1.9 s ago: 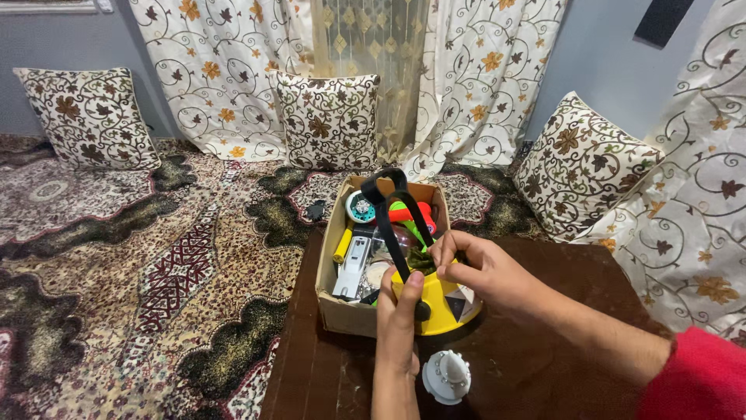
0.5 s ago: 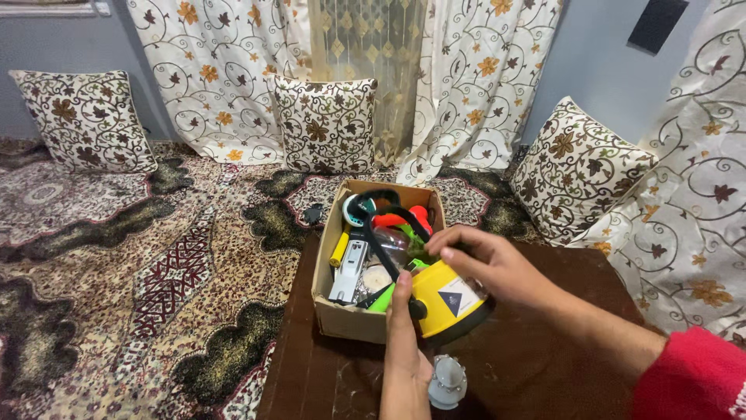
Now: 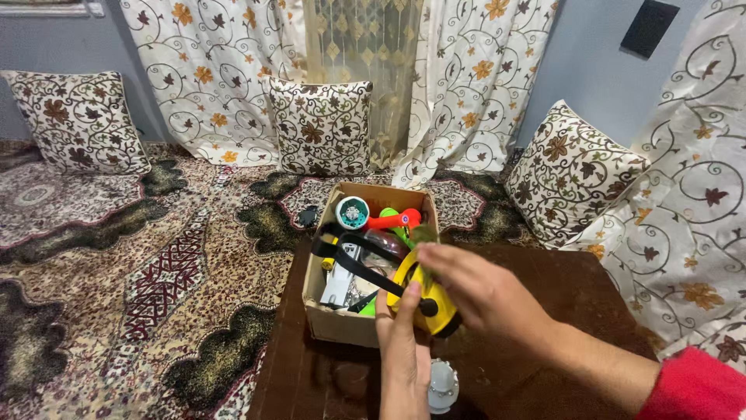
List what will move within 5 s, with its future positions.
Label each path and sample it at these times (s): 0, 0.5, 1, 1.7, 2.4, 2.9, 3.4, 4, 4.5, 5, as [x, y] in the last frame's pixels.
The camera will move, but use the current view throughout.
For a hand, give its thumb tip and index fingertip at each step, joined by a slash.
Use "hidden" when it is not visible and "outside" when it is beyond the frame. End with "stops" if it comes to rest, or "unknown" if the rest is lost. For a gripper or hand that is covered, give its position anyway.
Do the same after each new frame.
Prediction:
yellow lantern base with black handle: [429, 297] [430, 289] [427, 268] [441, 205] [403, 199] [387, 183] [392, 185] [400, 189] stops
green cloth: [424, 237] [431, 221] [437, 206] hidden hidden [422, 168] [435, 178] [445, 180] [437, 174] [407, 210]
left hand: [412, 286]/[387, 286] [420, 290]/[397, 262] [415, 235]/[420, 228] [425, 178]/[413, 193] [377, 170]/[391, 181] [350, 176]/[391, 168] [349, 177]/[389, 173] [358, 178]/[400, 179] [363, 181]/[405, 186] [367, 179]/[403, 200]
right hand: [442, 283]/[422, 252] [430, 268]/[420, 240] [445, 256]/[431, 219] [463, 184]/[459, 173] [415, 188]/[431, 162] [405, 223]/[408, 178] [435, 198]/[437, 188] [443, 197]/[449, 183] [446, 183]/[450, 169] [415, 218]/[415, 207]

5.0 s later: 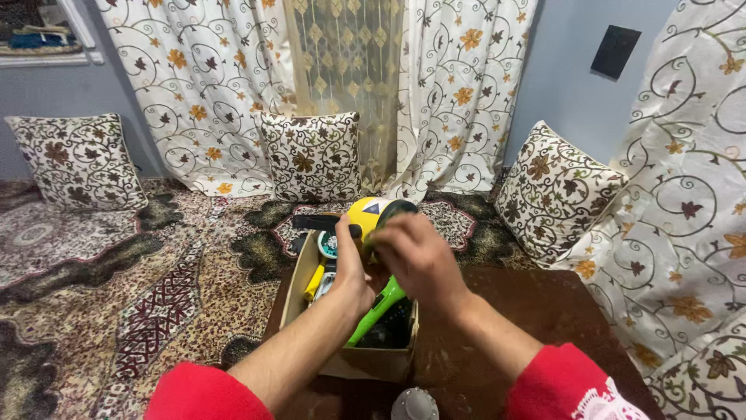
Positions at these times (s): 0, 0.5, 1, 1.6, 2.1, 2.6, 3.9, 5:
yellow lantern base with black handle: [377, 224] [370, 232] [385, 229] [380, 230] [393, 222] [384, 220] [387, 226] [375, 220]
green cloth: [371, 244] [384, 207] [405, 197] hidden hidden hidden [404, 198] [414, 194]
left hand: [341, 212]/[378, 231] [341, 220]/[363, 229] [344, 217]/[364, 224] [346, 214]/[361, 226] [370, 212]/[392, 227] [367, 214]/[379, 223] [368, 211]/[386, 219] [338, 215]/[377, 218]
right hand: [379, 251]/[378, 240] [390, 242]/[380, 223] [413, 222]/[410, 194] [371, 266]/[399, 195] [388, 258]/[415, 192] [376, 262]/[416, 189] [387, 272]/[404, 198] [382, 252]/[417, 191]

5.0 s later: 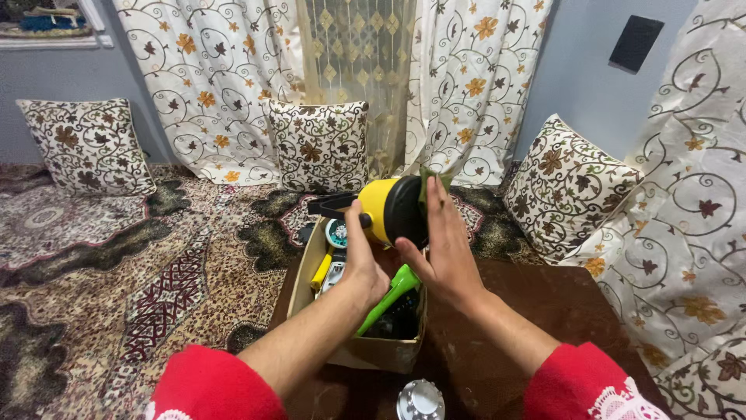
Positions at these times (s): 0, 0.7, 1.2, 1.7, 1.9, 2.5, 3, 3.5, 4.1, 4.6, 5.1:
yellow lantern base with black handle: [390, 210] [391, 203] [391, 201] [388, 197] [392, 201] [399, 215] [396, 227] [395, 234] [393, 255] [399, 274] [430, 287]
green cloth: [432, 183] [434, 185] [427, 172] [398, 190] [434, 167] [423, 182] [412, 203] [410, 258] [414, 228] [468, 369] [468, 369]
left hand: [353, 204]/[392, 208] [352, 195]/[397, 198] [353, 191]/[401, 191] [349, 193]/[396, 191] [355, 190]/[402, 190] [399, 215]/[390, 204] [413, 236]/[384, 186] [399, 264]/[373, 189] [385, 276]/[379, 213] [396, 290]/[391, 228] [413, 294]/[419, 239]
right hand: [398, 242]/[436, 180] [400, 260]/[429, 190] [394, 252]/[422, 183] [380, 275]/[394, 208] [400, 246]/[429, 179] [416, 238]/[418, 190] [425, 242]/[409, 216] [415, 259]/[411, 243] [434, 244]/[429, 236] [446, 298]/[446, 270] [454, 247]/[441, 245]

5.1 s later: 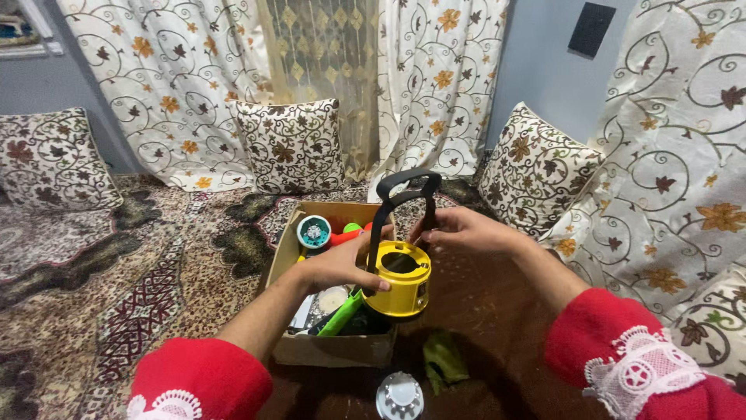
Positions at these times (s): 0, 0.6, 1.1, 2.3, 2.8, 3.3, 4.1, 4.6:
yellow lantern base with black handle: [397, 280] [539, 249] [556, 264] [551, 260] stops
white round lantern light insert: [399, 397] [399, 397] [399, 397] [409, 375] [484, 282] [553, 243] [560, 249] [558, 253]
left hand: [383, 288]/[389, 232] [442, 258]/[441, 250] [454, 265]/[452, 259] [419, 295]/[420, 286] [423, 294]/[422, 285] [443, 303]/[439, 294] [443, 308]/[437, 303] [441, 310]/[436, 301]
right hand: [423, 238]/[411, 237] [551, 242]/[563, 237] [579, 269]/[593, 272] [421, 383]/[412, 346] [491, 285]/[489, 258] [566, 246]/[556, 228] [572, 237]/[564, 233] [566, 243]/[564, 238]

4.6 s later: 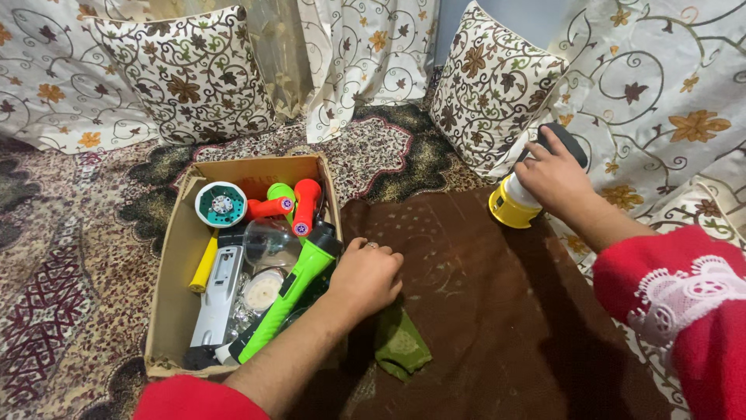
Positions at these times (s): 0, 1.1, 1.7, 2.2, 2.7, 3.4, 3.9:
yellow lantern base with black handle: [514, 205] [514, 205] [466, 245] [417, 253] [414, 252] [408, 253] [401, 259]
white round lantern light insert: [523, 190] [532, 185] [482, 219] [436, 225] [436, 227] [428, 231] [418, 236]
left hand: [395, 281]/[389, 271] [460, 246]/[443, 223] [403, 238]/[404, 249] [376, 233]/[413, 226] [375, 236]/[393, 217] [372, 241]/[383, 217] [365, 240]/[401, 227]
right hand: [532, 177]/[530, 171] [589, 160]/[589, 163] [530, 190]/[515, 176] [495, 206]/[485, 162] [451, 252]/[431, 195] [433, 254]/[429, 201] [448, 251]/[415, 209]

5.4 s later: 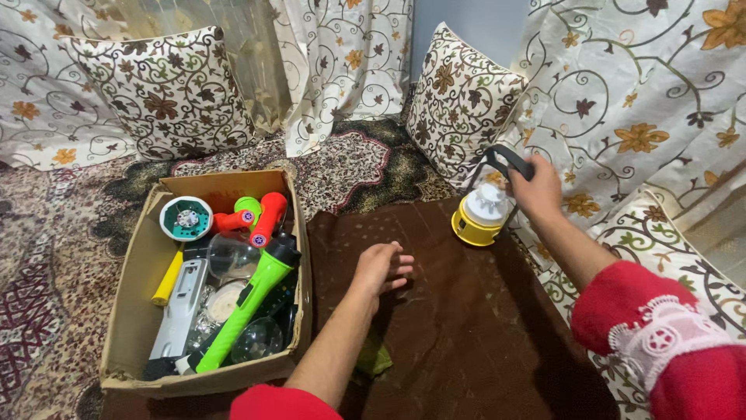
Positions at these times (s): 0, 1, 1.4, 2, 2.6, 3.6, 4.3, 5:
yellow lantern base with black handle: [477, 224] [467, 241] stops
green cloth: [373, 357] [373, 357] [360, 322] [258, 242] [248, 222] [260, 250] [255, 236] [259, 242]
white round lantern light insert: [487, 203] [477, 222] stops
clear plastic lantern cover: [233, 254] [249, 269] [251, 256] [214, 246] [217, 237] [262, 227] [238, 232] [231, 241]
left hand: [394, 245]/[401, 251] [248, 273]/[247, 247] [251, 280]/[236, 236] [192, 213]/[223, 222] [196, 212]/[224, 216] [234, 191]/[254, 196] [218, 187]/[237, 199] [203, 196]/[231, 211]
right hand: [512, 172]/[520, 169] [366, 342]/[358, 306] [360, 323]/[362, 311] [259, 219]/[232, 225] [221, 229]/[214, 228] [250, 284]/[258, 235] [251, 251]/[239, 214] [269, 289]/[249, 222]

